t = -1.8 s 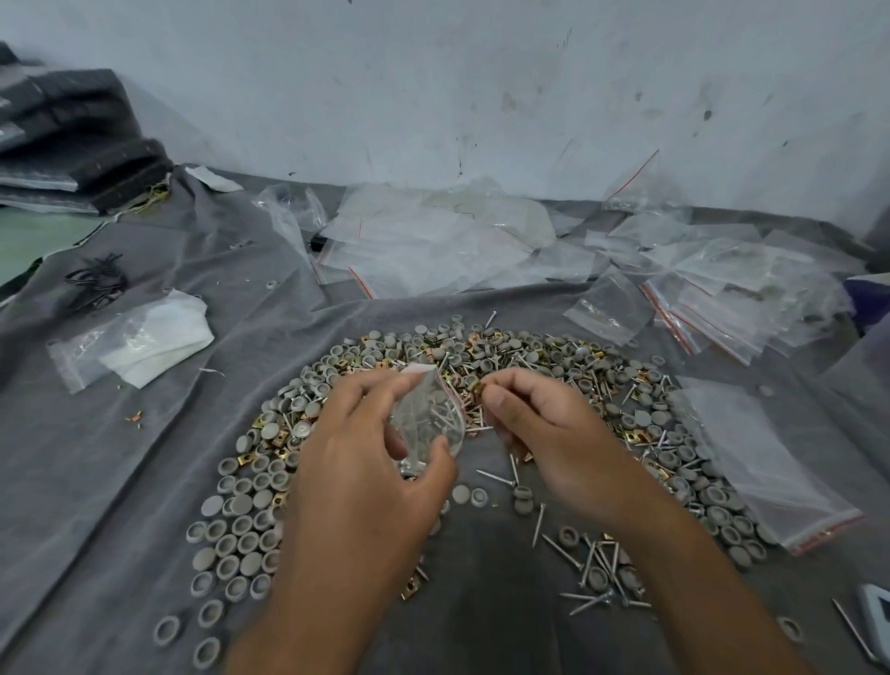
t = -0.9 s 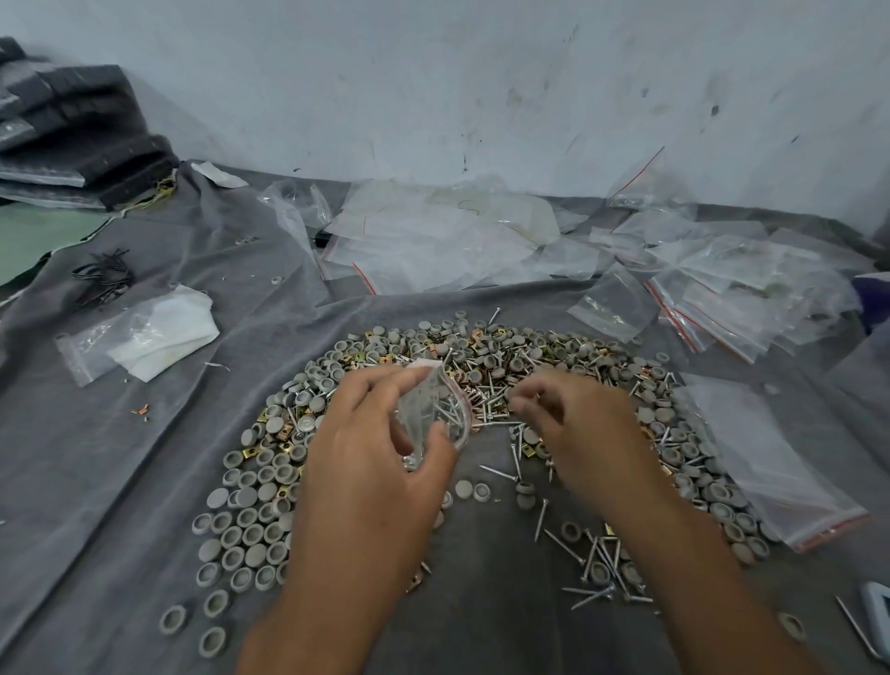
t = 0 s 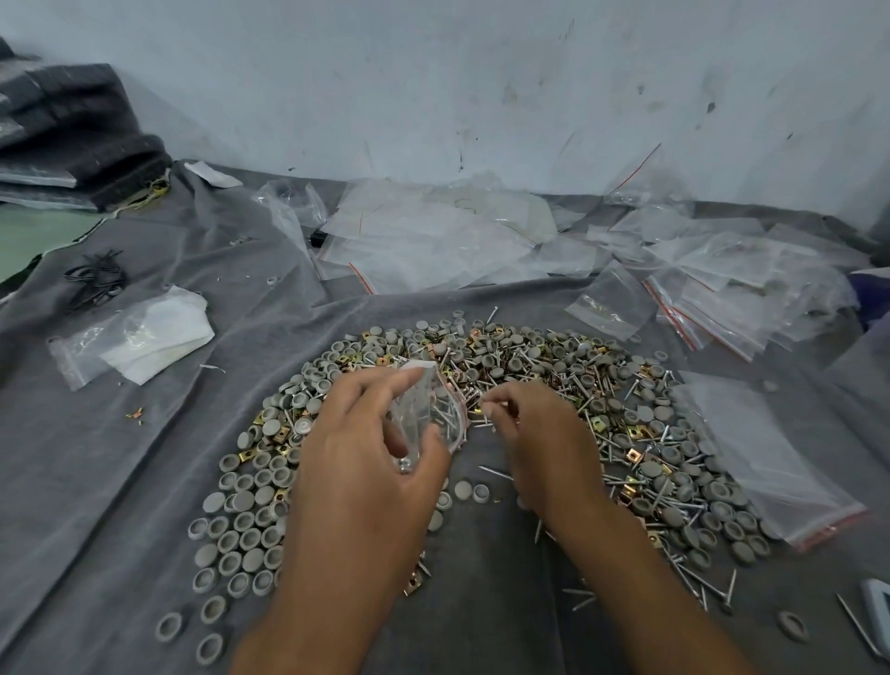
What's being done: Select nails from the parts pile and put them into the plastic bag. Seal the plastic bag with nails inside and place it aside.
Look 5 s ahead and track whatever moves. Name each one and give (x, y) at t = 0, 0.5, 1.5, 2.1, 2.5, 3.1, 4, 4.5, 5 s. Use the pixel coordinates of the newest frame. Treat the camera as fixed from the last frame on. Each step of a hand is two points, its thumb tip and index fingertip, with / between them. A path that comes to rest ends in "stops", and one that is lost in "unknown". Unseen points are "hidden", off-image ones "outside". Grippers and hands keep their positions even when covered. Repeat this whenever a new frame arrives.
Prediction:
small clear zip bag with red seal: (428, 411) (432, 416) (472, 437) (488, 446) (487, 452) (484, 464) (493, 467) (492, 472) (492, 475)
left hand: (436, 430)/(425, 365) (465, 439)/(453, 371) (523, 449)/(503, 390) (489, 432)/(455, 400) (491, 424)/(444, 387) (496, 427)/(452, 390) (513, 431)/(455, 378) (515, 430)/(456, 395) (496, 433)/(434, 429)
right hand: (488, 398)/(483, 397) (447, 424)/(455, 414) (513, 388)/(493, 363) (527, 384)/(515, 383) (517, 400)/(502, 409) (514, 407)/(496, 416) (514, 410)/(502, 429) (500, 420)/(493, 433) (506, 417)/(495, 428)

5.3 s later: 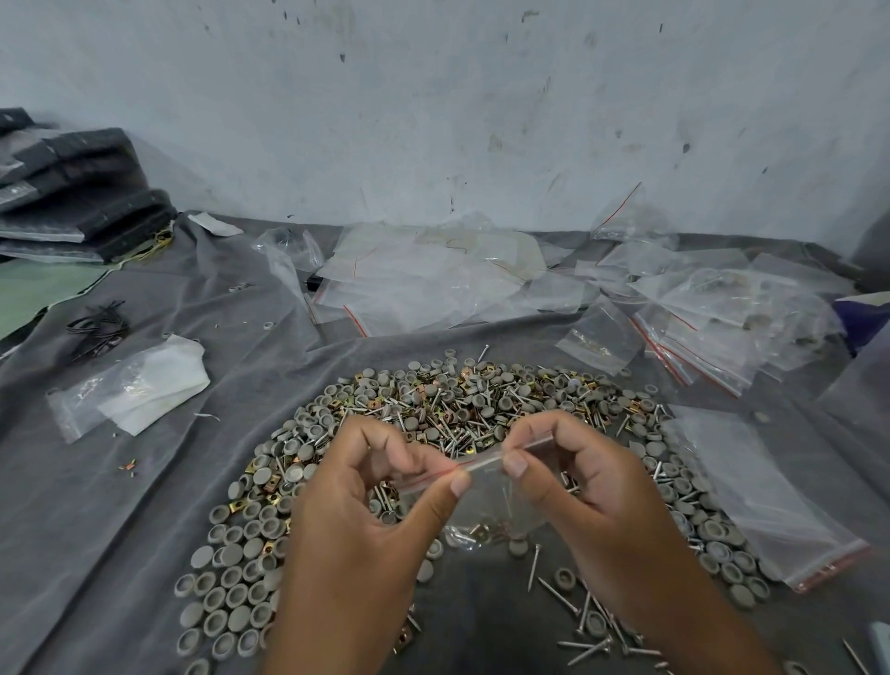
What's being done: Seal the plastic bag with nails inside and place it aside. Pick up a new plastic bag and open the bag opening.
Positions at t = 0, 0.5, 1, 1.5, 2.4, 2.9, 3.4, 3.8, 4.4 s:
small clear zip bag with red seal: (481, 501) (500, 494) (493, 522) (495, 519) (523, 530) (672, 198) (689, 293) (727, 295) (727, 295)
small clear zip bag with red seal: (765, 495) (765, 495) (765, 495) (765, 495) (765, 495) (765, 495) (765, 495) (765, 495) (785, 429)
left hand: (476, 481)/(415, 471) (461, 478)/(409, 480) (477, 486)/(424, 461) (470, 476)/(411, 481) (485, 515)/(421, 471) (474, 483)/(421, 401) (414, 443)/(397, 405) (403, 437)/(396, 401) (421, 449)/(438, 431)
right hand: (513, 460)/(497, 458) (533, 445)/(518, 445) (485, 466)/(515, 432) (496, 465)/(541, 414) (536, 492)/(541, 419) (722, 138)/(716, 119) (744, 302)/(733, 298) (745, 522)/(732, 475) (750, 427)/(777, 426)

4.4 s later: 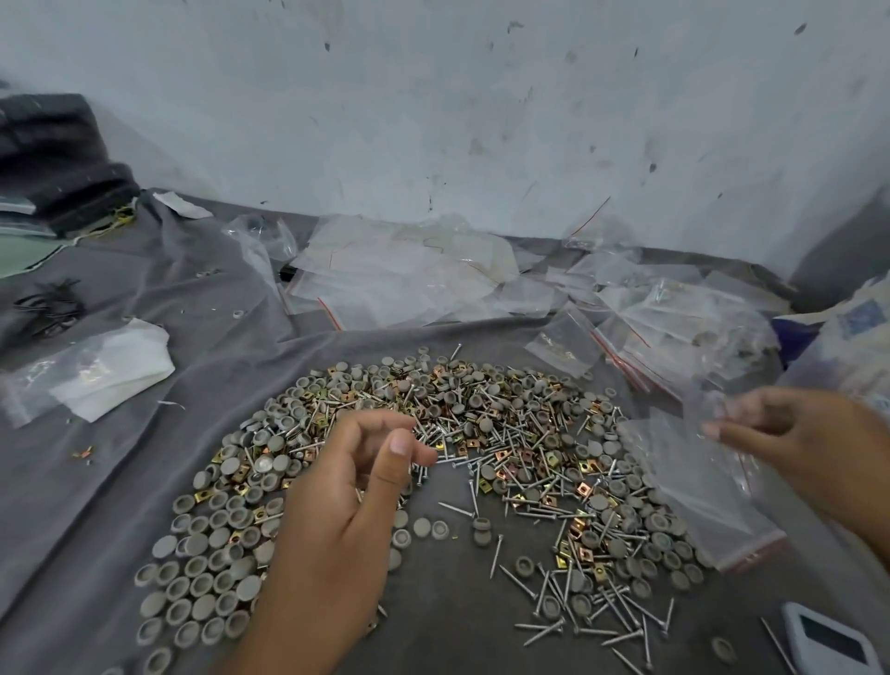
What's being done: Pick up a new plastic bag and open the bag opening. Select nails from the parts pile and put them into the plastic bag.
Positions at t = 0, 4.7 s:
small clear zip bag with red seal: (723, 431) (352, 407)
left hand: (401, 440)/(417, 425) (409, 430)/(405, 403)

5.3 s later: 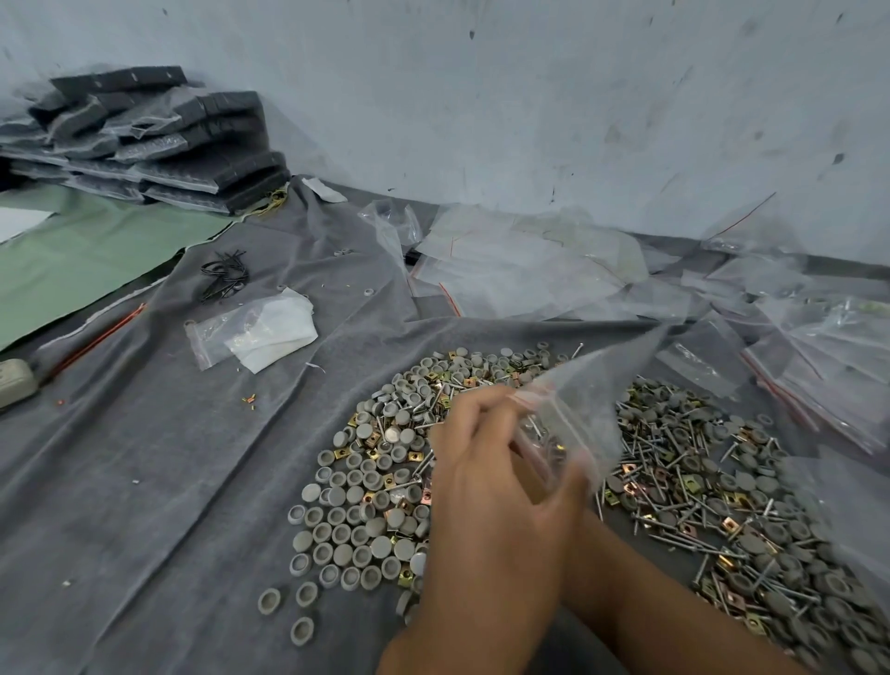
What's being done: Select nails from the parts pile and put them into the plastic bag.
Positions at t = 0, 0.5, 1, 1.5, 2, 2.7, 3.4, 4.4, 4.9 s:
small clear zip bag with red seal: (584, 404) (503, 395) (603, 506) (611, 515) (607, 515) (619, 521) (492, 394) (519, 412) (536, 429)
bunch of grey plastic caps: hidden (598, 427) (623, 493) (666, 501) (651, 491) hidden hidden hidden hidden
left hand: (603, 454)/(579, 395) (512, 428)/(494, 382) (629, 531)/(627, 491) (641, 544)/(645, 493) (656, 536)/(663, 514) (669, 550)/(646, 482) (520, 410)/(509, 377) (548, 436)/(542, 399) (562, 461)/(552, 409)

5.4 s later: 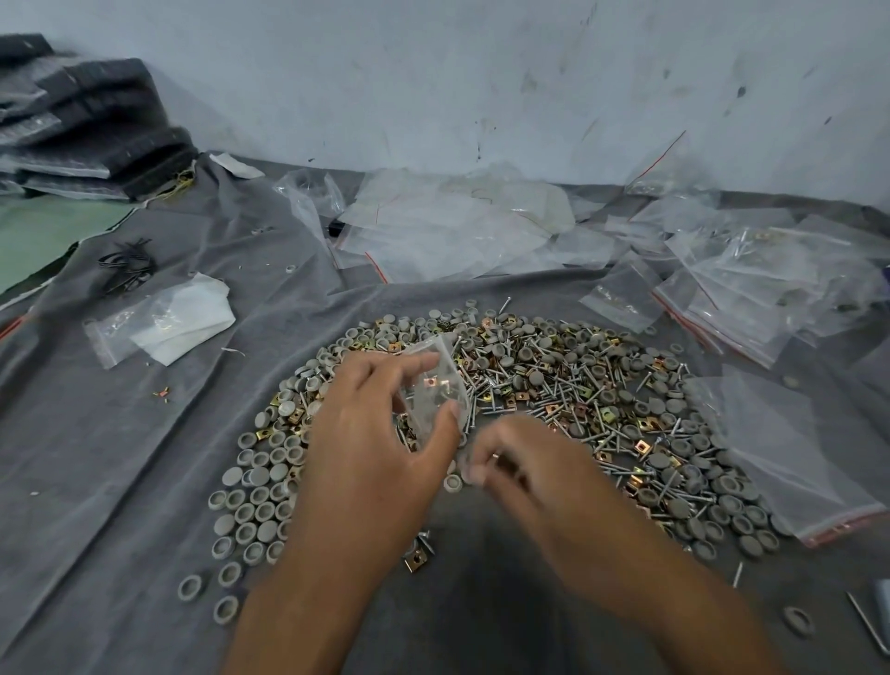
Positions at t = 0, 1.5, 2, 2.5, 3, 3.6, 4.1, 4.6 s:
small clear zip bag with red seal: (434, 392) (485, 441) (496, 435) (499, 442) (496, 441) (500, 459) (501, 448) (500, 445)
silver nail: hidden hidden hidden hidden (600, 403) (529, 439) hidden hidden
left hand: (457, 407)/(441, 363) (505, 449)/(516, 413) (501, 450)/(522, 419) (502, 457)/(522, 418) (508, 470)/(519, 419) (519, 486)/(532, 426) (516, 482)/(524, 414) (517, 480)/(521, 408)
right hand: (467, 463)/(471, 476) (568, 461)/(567, 441) (592, 456)/(594, 454) (595, 460)/(587, 464) (598, 404)/(594, 423) (520, 443)/(510, 430) (611, 467)/(605, 436) (593, 471)/(603, 473)

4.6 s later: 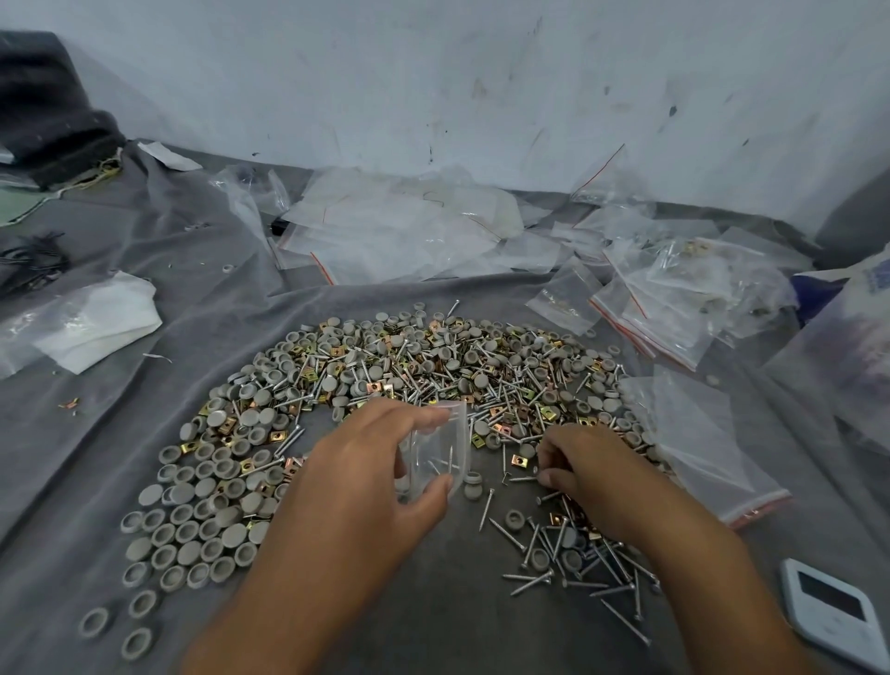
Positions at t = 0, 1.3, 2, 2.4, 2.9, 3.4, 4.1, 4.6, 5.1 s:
silver nail: hidden hidden hidden (550, 452) (456, 421) hidden hidden hidden hidden
square brass nut: hidden hidden hidden hidden hidden (514, 464) hidden hidden (428, 442)
left hand: (453, 485)/(458, 413) (463, 474)/(452, 408) (465, 469)/(454, 407) (463, 472)/(455, 407) (466, 477)/(456, 409) (461, 475)/(452, 406) (450, 462)/(451, 404) (455, 464)/(452, 402) (461, 466)/(460, 404)
right hand: (534, 471)/(542, 474) (453, 423)/(457, 403) (546, 456)/(550, 451) (546, 447)/(546, 447) (469, 422)/(461, 416) (553, 375)/(551, 366) (511, 461)/(504, 449) (517, 424)/(512, 419) (447, 437)/(441, 418)

